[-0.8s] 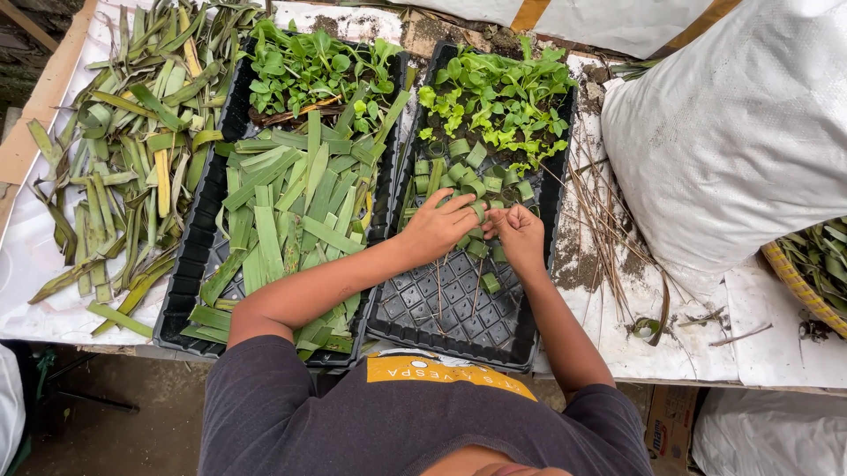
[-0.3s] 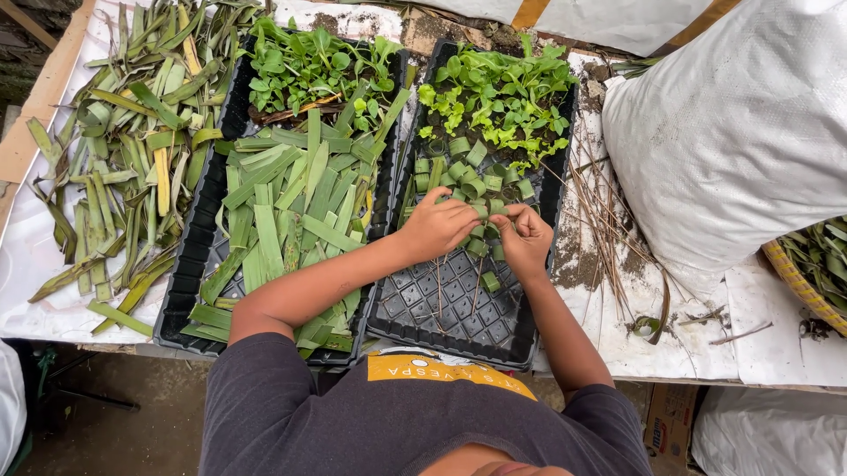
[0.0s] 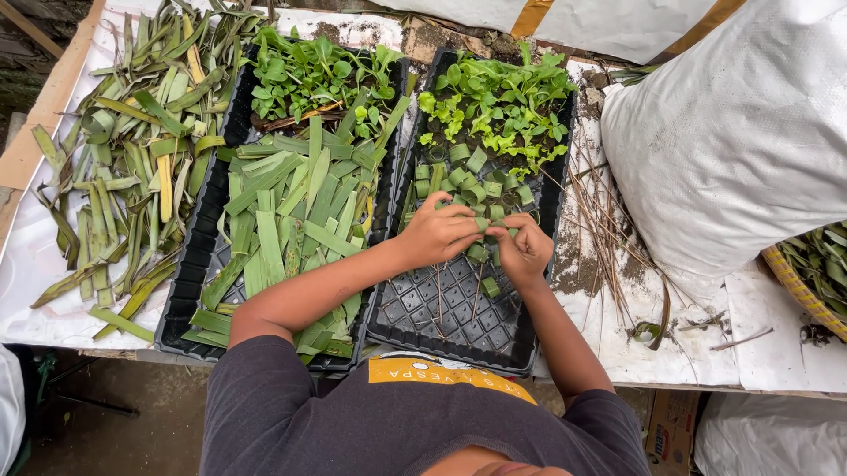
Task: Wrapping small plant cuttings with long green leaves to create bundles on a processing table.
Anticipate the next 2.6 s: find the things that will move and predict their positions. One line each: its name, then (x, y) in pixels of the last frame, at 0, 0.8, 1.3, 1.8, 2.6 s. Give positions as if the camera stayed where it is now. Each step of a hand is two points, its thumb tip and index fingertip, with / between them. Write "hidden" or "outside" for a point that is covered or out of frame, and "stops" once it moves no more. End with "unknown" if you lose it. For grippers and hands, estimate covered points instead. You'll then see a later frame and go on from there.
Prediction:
left hand: (479, 234)/(477, 233) (472, 237)/(473, 240) (475, 240)/(474, 241) (480, 219)/(482, 210) (480, 218)/(481, 214)
right hand: (491, 221)/(521, 254) (471, 226)/(514, 237) (476, 224)/(510, 235) (490, 211)/(520, 236) (484, 221)/(516, 244)

